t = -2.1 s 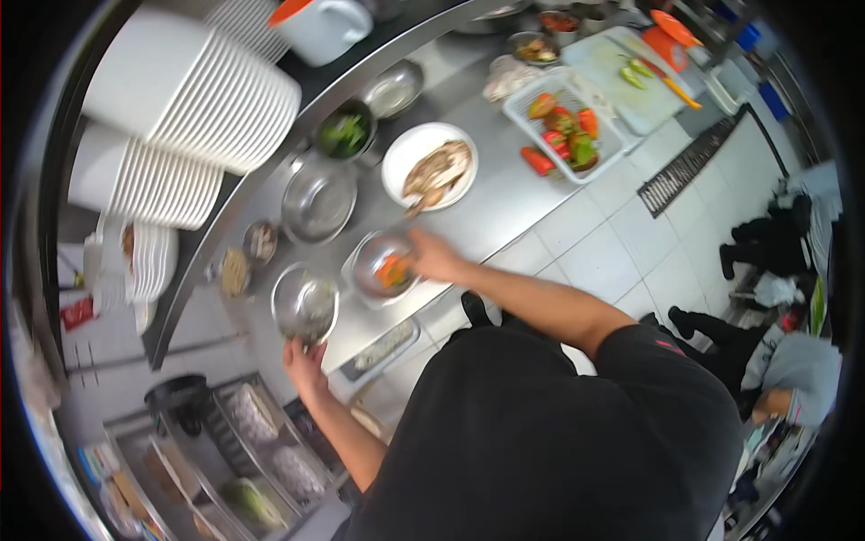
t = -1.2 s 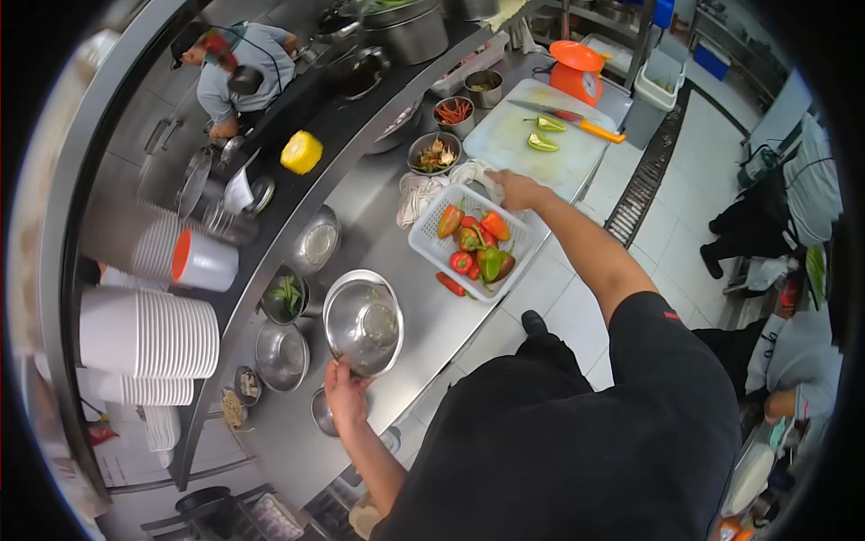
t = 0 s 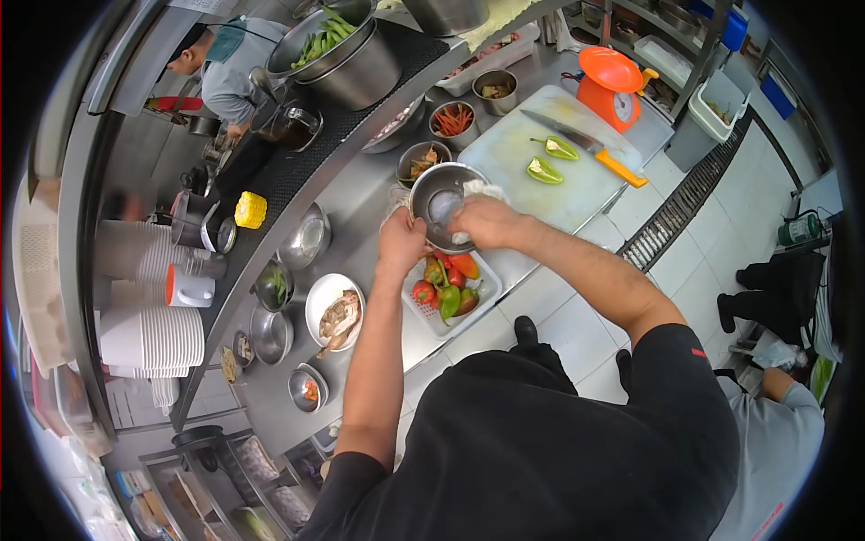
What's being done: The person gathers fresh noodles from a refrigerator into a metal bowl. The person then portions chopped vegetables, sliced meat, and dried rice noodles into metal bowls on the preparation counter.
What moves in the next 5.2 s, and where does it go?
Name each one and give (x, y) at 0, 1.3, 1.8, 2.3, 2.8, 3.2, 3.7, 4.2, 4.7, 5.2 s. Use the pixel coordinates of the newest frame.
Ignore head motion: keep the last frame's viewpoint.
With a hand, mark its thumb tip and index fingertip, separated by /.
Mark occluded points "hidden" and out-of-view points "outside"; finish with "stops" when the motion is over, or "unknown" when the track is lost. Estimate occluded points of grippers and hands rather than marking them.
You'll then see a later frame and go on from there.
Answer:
small metal bowl: (449, 206) (375, 429) (410, 434) (438, 421) (423, 387) (429, 369) (444, 371) (459, 372) (529, 340) (610, 253)
white wiping cloth: (476, 200) (509, 216) stops
handful of chopped cabbage: hidden hidden hidden hidden hidden hidden hidden (448, 375) (530, 346) (611, 253)
left hand: (421, 220)/(421, 220) (381, 448)/(381, 441) (417, 445)/(419, 446) (440, 433)/(437, 431) (428, 403)/(417, 402) (411, 369)/(406, 366) (431, 348)/(432, 345) (436, 376)/(447, 371) (509, 335)/(515, 332) (600, 253)/(599, 248)
right hand: (469, 231)/(450, 226) (359, 426)/(344, 420) (389, 394)/(382, 381) (426, 326)/(432, 310) (439, 312)/(444, 303) (458, 311)/(462, 308) (425, 343)/(425, 330) (461, 383)/(452, 362) (536, 336)/(538, 333) (644, 209)/(642, 209)

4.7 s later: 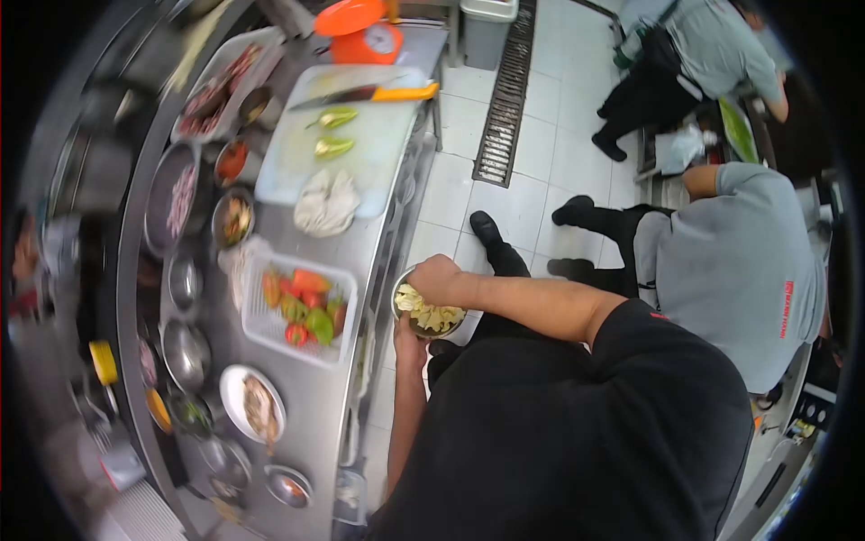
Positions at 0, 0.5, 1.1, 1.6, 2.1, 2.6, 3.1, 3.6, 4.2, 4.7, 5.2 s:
small metal bowl: (428, 303) (451, 170) (444, 162) (441, 156) (443, 140) (452, 148) (420, 301) (388, 459) (299, 540) (258, 506) (236, 498)
handful of chopped cabbage: (427, 307) (451, 170) (445, 163) (443, 157) (444, 140) (443, 154) (433, 310) (402, 457) (308, 538) (265, 512) (241, 506)
handful of shredded carrot: hidden hidden hidden hidden hidden (443, 128) (402, 311) (383, 462) outside (252, 506) (232, 498)
left hand: (405, 312)/(411, 306) (438, 179)/(437, 175) (434, 177)/(430, 174) (432, 170)/(430, 170) (436, 153)/(435, 153) (445, 168)/(439, 164) (420, 326)/(409, 312) (403, 474)/(389, 465) outside/(312, 538) (266, 515)/(267, 506) (245, 526)/(246, 526)
right hand: (426, 294)/(427, 290) (454, 111)/(452, 112) (399, 113)/(398, 113) (406, 108)/(403, 107) (418, 88)/(414, 87) (453, 135)/(439, 131) (418, 285)/(407, 291) (354, 455)/(347, 454) (275, 466)/(272, 463) (288, 482)/(284, 475) (319, 468)/(311, 456)

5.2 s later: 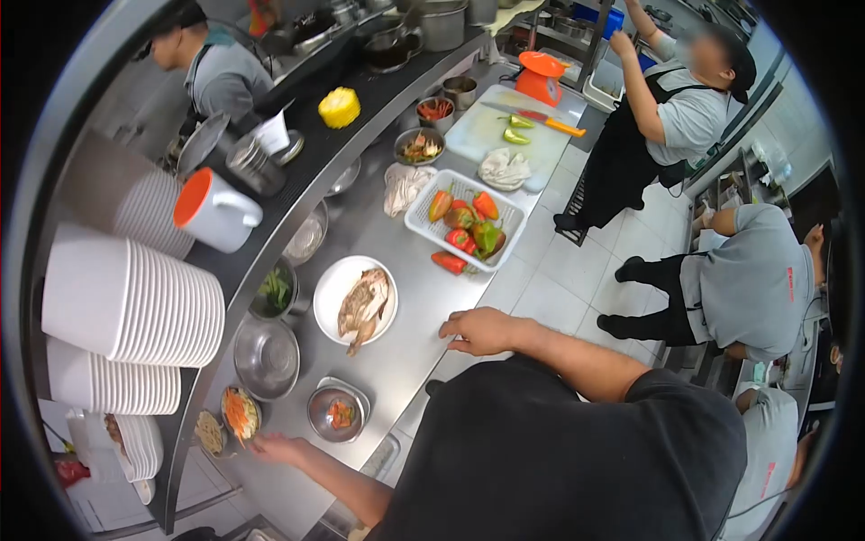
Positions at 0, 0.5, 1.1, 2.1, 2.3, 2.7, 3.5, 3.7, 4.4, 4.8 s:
metal mixing bowl: hidden outside outside outside outside outside (581, 25) (569, 56) (544, 81) (550, 83)
left hand: (253, 435)/(249, 439) (380, 285)/(344, 291) (541, 119)/(512, 105) (551, 62)/(536, 52) (558, 61)/(541, 52) (567, 75)/(549, 70) (565, 36)/(570, 34) (554, 57)/(552, 58) (545, 75)/(539, 76) (551, 75)/(540, 76)
right hand: (455, 348)/(447, 336) (589, 261)/(577, 238) (629, 249)/(624, 231) (595, 33)/(587, 20) outside outside (610, 25)/(603, 11) (602, 43)/(589, 31) outside outside

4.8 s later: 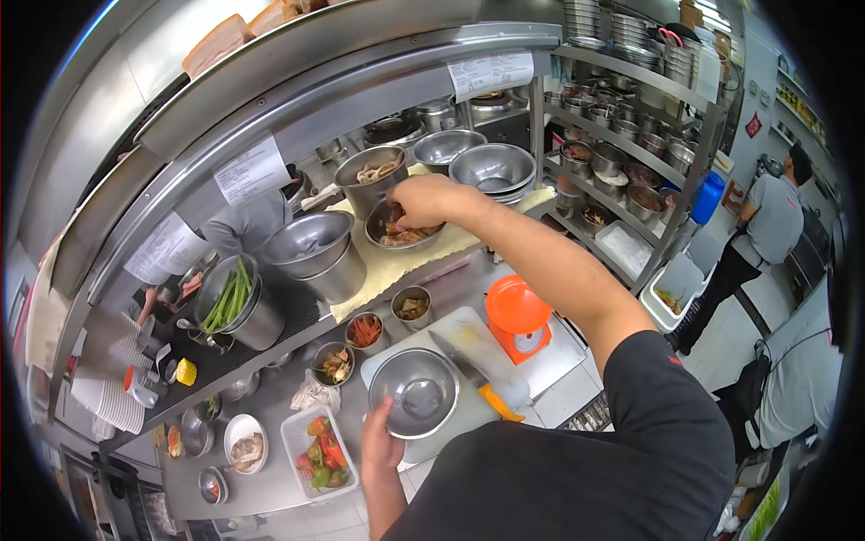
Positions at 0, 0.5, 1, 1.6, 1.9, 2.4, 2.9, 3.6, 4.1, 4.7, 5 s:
metal mixing bowl: (414, 394) (439, 420) (432, 521) outside outside outside outside outside outside (208, 531) (191, 491)
round white plate: hidden hidden hidden (416, 455) (416, 455) (378, 459) (384, 469) outside (245, 525) (175, 427) (178, 426)
left hand: (387, 399)/(394, 385) (421, 436)/(412, 420) (429, 536)/(409, 536) outside outside outside outside outside outside (209, 540)/(213, 540) (180, 495)/(186, 499)
right hand: (402, 227)/(399, 208) (415, 284)/(397, 262) (427, 519)/(410, 515) (435, 513)/(439, 505) (423, 502)/(427, 497) (387, 456)/(391, 464) (398, 474)/(399, 475) outside (265, 528)/(271, 531) (178, 442)/(183, 449) (172, 442)/(176, 449)

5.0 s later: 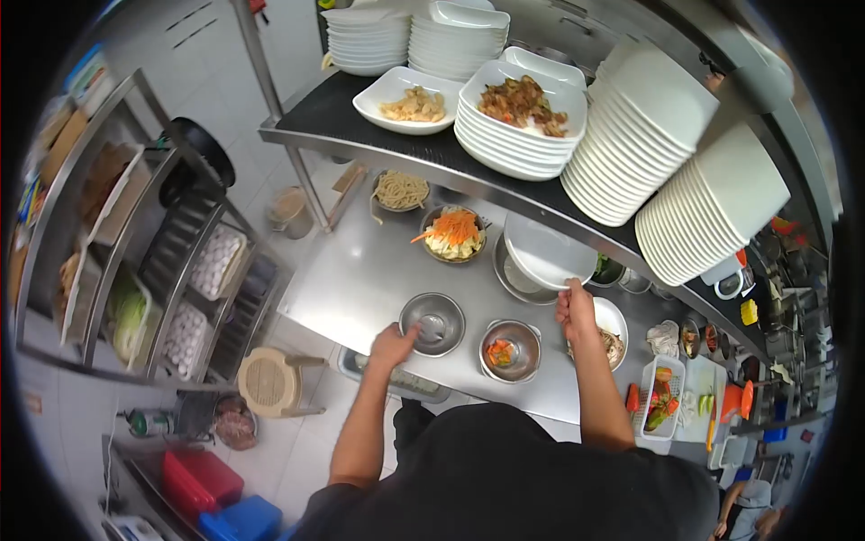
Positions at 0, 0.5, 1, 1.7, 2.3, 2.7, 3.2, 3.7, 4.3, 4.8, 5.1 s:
metal mixing bowl: (432, 325) (432, 317) (432, 317) (432, 317) (432, 317) (426, 319) (621, 349) (703, 373) (724, 398) (734, 431) (736, 436)
round white plate: (550, 250) (540, 263) (510, 238) (474, 210) (496, 199) (496, 199) (496, 199) (496, 199) hidden hidden hidden
metal mixing bowl: (447, 180) (421, 187) (388, 196) (436, 309) (517, 348) (619, 447) (676, 497) (769, 448) (806, 367) stops
left hand: (413, 323)/(396, 324) (439, 196)/(435, 186) (382, 218)/(385, 210) (410, 328)/(416, 327) (443, 349)/(445, 311) (404, 323)/(393, 313) (604, 360)/(602, 350) (701, 376)/(698, 368) (723, 403)/(721, 393) (734, 436)/(731, 425) (737, 438)/(733, 429)
right hand: (568, 279)/(566, 293) (553, 271)/(550, 287) (529, 194)/(519, 203) (505, 177)/(493, 186) (545, 365)/(537, 353) (634, 471)/(633, 457) (677, 517)/(677, 510) (769, 464)/(767, 461) (807, 386)/(804, 381) (787, 415)/(783, 412) (779, 424)/(776, 422)

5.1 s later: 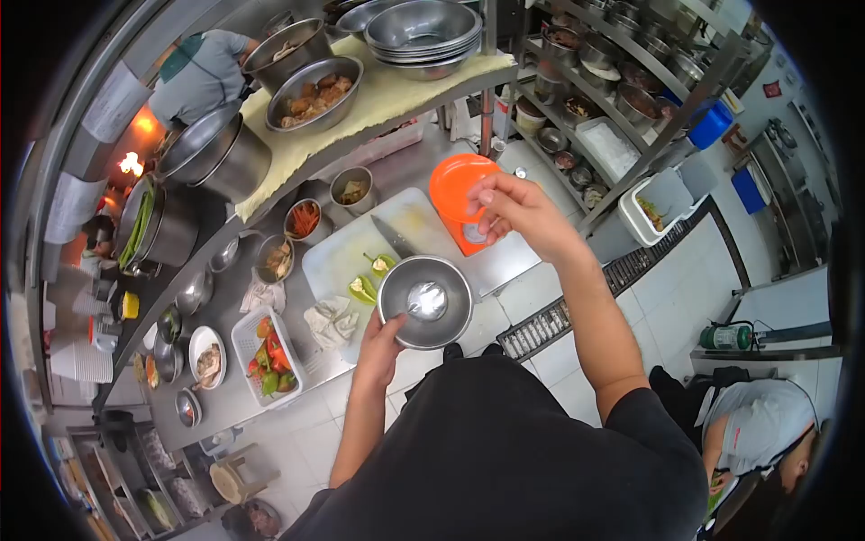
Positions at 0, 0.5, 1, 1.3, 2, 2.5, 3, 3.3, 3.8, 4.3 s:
metal mixing bowl: (424, 302) (385, 286) (337, 321) (318, 327) (316, 277) (325, 198) (337, 200) (339, 218) (329, 234) (330, 246)
handful of pale sliced meat: hidden hidden hidden hidden (282, 39) (260, 21) (312, 211) (333, 226) (325, 240) (325, 251)
left hand: (398, 318)/(396, 300) (357, 295)/(361, 284) (315, 334)/(316, 321) (299, 343)/(300, 331) (284, 301)/(288, 282) (275, 216)/(295, 202) (273, 212)/(310, 203) (281, 232)/(303, 222) (280, 251)/(295, 236) (283, 263)/(300, 249)
right hand: (486, 193)/(475, 200) (315, 78)/(323, 74) (265, 64)/(281, 55) (270, 68)/(265, 68) (268, 50)/(267, 38) (253, 31)/(251, 23) (331, 203)/(301, 205) (327, 202)/(305, 207) (292, 92)/(288, 87) (296, 78)/(287, 70)

